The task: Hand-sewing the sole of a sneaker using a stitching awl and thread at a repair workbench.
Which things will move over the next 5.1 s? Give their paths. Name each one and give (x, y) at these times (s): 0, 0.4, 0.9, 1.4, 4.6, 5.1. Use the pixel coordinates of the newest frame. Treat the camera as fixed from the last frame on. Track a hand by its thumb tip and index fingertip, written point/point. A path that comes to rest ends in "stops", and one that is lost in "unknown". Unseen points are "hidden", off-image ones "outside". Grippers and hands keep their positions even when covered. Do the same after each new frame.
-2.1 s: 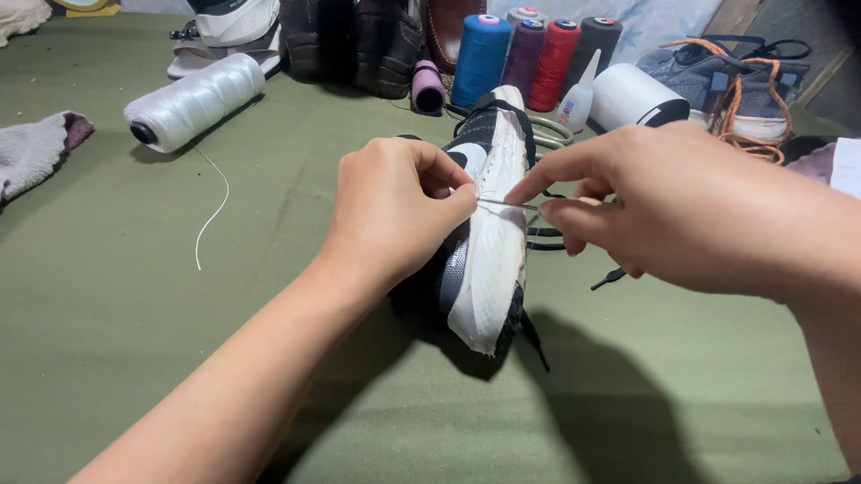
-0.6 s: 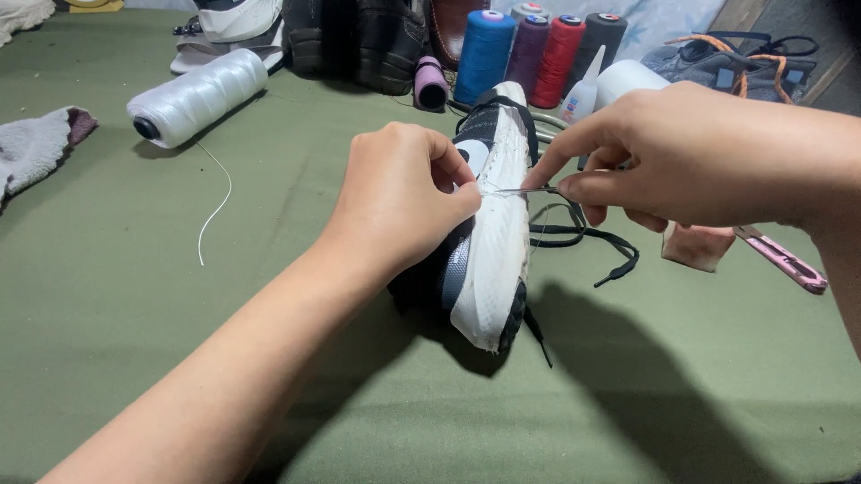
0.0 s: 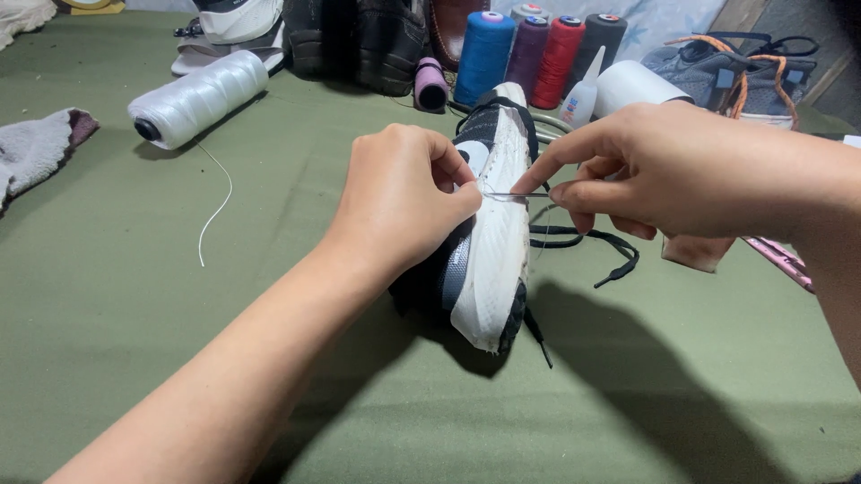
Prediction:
wooden-handled stitching awl: (592, 198) (591, 198) (588, 203) (683, 182) (702, 285) (702, 285)
white sheet of paper: (854, 174) (854, 174) (854, 174) (854, 174) hidden (841, 292)
left hand: (461, 193)/(471, 201) (461, 191)/(469, 200) (457, 191)/(468, 194) (457, 188)/(469, 193) (409, 223)/(384, 213) (406, 239)/(381, 229)
right hand: (561, 197)/(514, 211) (555, 190)/(508, 208) (553, 196)/(502, 203) (657, 171)/(634, 141) unknown

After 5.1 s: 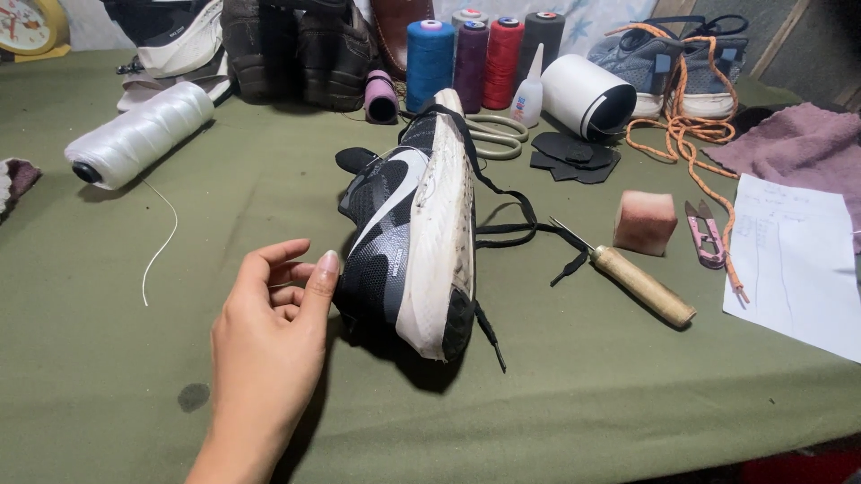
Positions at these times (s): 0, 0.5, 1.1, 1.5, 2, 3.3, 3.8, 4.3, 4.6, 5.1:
black Nike sneaker with white sole: (413, 234) (413, 234) (413, 234) (413, 234) (413, 234) (413, 234) (413, 234) (413, 234) (392, 235) (401, 233)
blue and clear ballpoint pen: hidden (815, 223) (805, 227) (801, 231) (799, 232) (781, 240) stops
left hand: (330, 260)/(310, 252) (316, 260)/(302, 252) (311, 260)/(297, 250) (307, 262)/(294, 253) (308, 260)/(294, 251) (288, 245)/(298, 242) (286, 255)/(296, 251) (316, 246)/(334, 243) (368, 255)/(390, 228) (410, 251)/(432, 221)

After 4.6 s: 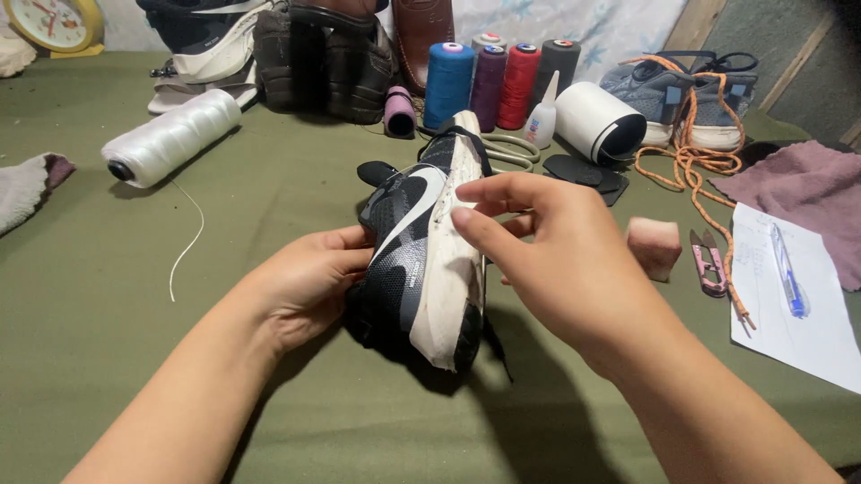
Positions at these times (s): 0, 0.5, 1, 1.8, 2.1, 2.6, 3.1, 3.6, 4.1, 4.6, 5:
black Nike sneaker with white sole: (425, 245) (438, 244) (453, 246) (440, 249) (437, 248) (456, 243) (452, 246) (440, 250) stops
length of white stitching thread: hidden (469, 204) (507, 175) (497, 182) (498, 190) (524, 178) (543, 177) (503, 248) (485, 259) stops
left hand: (396, 262)/(416, 237) (439, 261)/(459, 233) (448, 267)/(463, 258) (390, 264)/(390, 271) (388, 265)/(384, 274) (447, 249)/(467, 224) (457, 251)/(469, 228) (445, 260)/(468, 228) (430, 264)/(449, 245) (420, 283)/(440, 266) (419, 281)/(438, 268)
right hand: (455, 213)/(447, 203) (467, 194)/(472, 207) (500, 174)/(501, 183) (484, 191)/(489, 200) (474, 214)/(481, 224) (501, 193)/(508, 199) (490, 196)/(502, 210) (479, 237)/(482, 249) (472, 233)/(474, 248) (481, 233)/(486, 241) (491, 239)/(494, 241)

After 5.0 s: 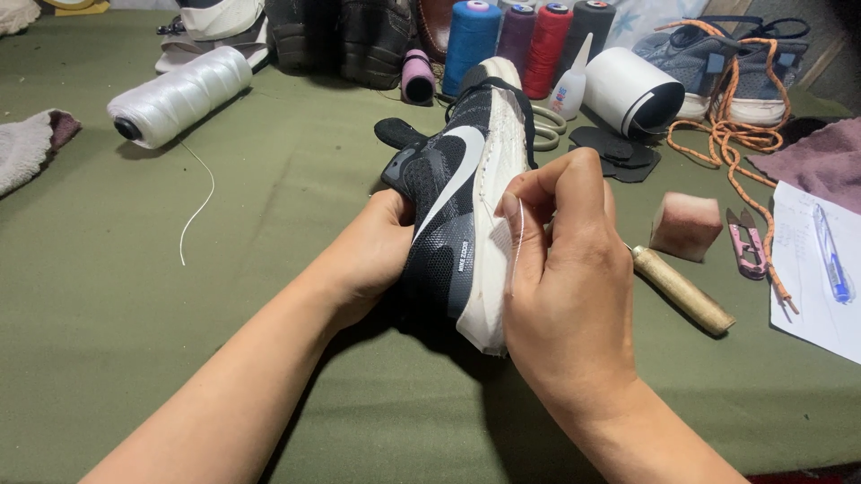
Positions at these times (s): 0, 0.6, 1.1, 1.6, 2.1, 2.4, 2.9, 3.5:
left hand: (438, 252)/(457, 240) (436, 249)/(453, 242) (424, 231)/(437, 229) (476, 219)/(491, 209) (472, 223)/(486, 218) (478, 236)/(492, 218) (474, 239)/(492, 202) (469, 226)/(486, 219)
right hand: (522, 205)/(527, 207) (526, 207)/(528, 209) (513, 204)/(517, 208) (529, 201)/(536, 209) (530, 222)/(528, 224) (535, 224)/(529, 223) (534, 231)/(536, 228) (528, 217)/(533, 219)

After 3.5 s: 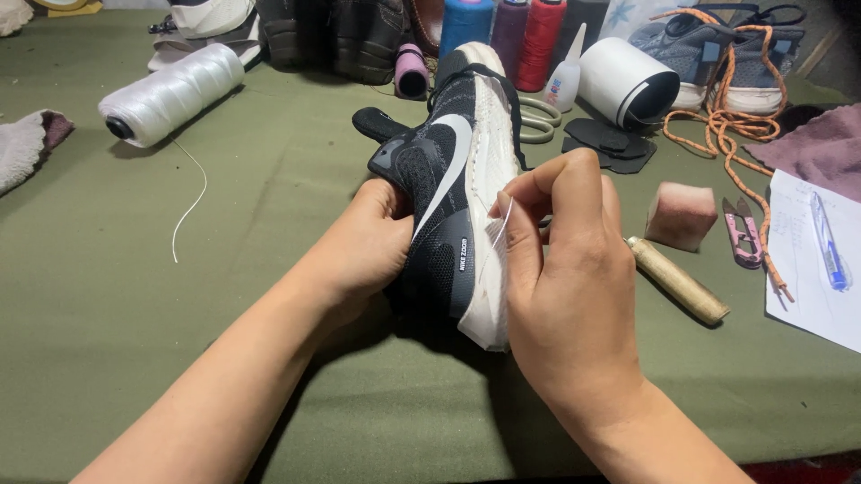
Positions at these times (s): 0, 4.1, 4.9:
black Nike sneaker with white sole: (452, 204) (446, 219) (446, 222)
length of white stitching thread: (504, 221) (445, 283) (472, 276)
left hand: (459, 218)/(476, 211) (379, 215)/(400, 208) (439, 199)/(441, 232)
right hand: (515, 207)/(520, 209) (573, 343)/(520, 274) (457, 205)/(476, 201)

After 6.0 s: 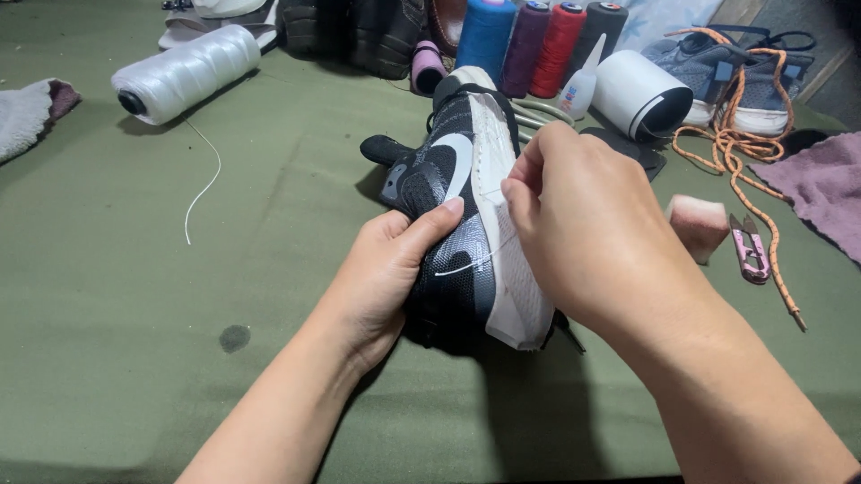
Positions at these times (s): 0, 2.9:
left hand: (459, 204)/(447, 235) (463, 198)/(467, 227)

